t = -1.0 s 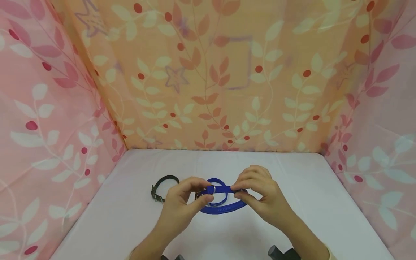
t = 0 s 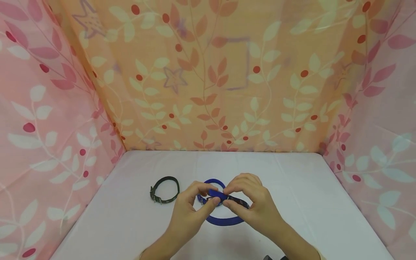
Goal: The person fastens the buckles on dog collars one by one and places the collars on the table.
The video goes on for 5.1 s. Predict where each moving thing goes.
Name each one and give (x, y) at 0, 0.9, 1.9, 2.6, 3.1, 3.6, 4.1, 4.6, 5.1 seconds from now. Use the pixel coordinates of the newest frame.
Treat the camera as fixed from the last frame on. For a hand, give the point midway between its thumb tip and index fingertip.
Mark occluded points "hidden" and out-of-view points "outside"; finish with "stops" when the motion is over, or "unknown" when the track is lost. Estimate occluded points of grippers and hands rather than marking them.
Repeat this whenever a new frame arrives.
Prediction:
blue dog collar: (225, 207) (221, 212) (219, 206) (216, 205) (214, 208) (216, 208) stops
left hand: (218, 196) (217, 195) (221, 200) (219, 199) (221, 203) (221, 202) (220, 201) (213, 195) (205, 190)
right hand: (223, 199) (223, 203) (238, 189) (238, 197) (230, 202) (229, 199) (223, 204) stops

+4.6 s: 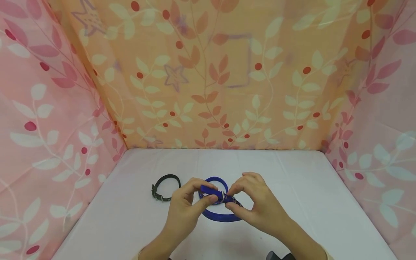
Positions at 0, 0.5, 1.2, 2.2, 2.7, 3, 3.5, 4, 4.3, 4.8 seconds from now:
blue dog collar: (221, 205) (219, 204) (222, 196) (221, 201) (222, 206) stops
left hand: (214, 194) (206, 189) (217, 193) (219, 195) (223, 198) (218, 195) (222, 199) stops
right hand: (227, 202) (226, 203) (233, 192) (230, 195) (231, 194) (229, 195) (230, 196) (232, 199) (231, 201) (229, 201)

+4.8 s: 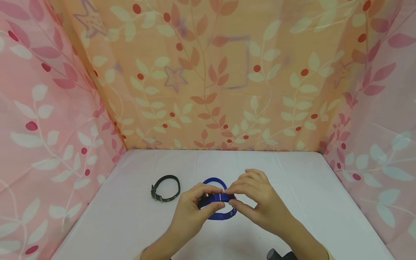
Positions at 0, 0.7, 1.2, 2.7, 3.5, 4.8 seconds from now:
blue dog collar: (218, 204) (217, 193) (221, 188) (229, 181) (227, 177) (247, 176)
left hand: (222, 199) (209, 189) (205, 185) (212, 182) (209, 180) (232, 177)
right hand: (228, 199) (233, 198) (238, 188) (243, 180) (246, 174) (262, 176)

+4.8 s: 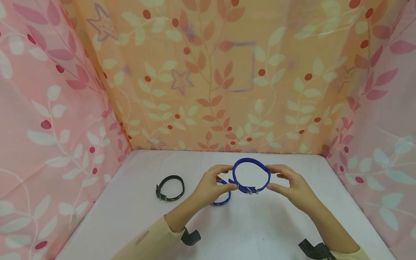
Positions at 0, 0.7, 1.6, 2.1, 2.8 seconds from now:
blue dog collar: (251, 176) (261, 179) (264, 187) stops
left hand: (236, 178) (248, 180) (253, 187) stops
right hand: (266, 177) (274, 180) (277, 188) stops

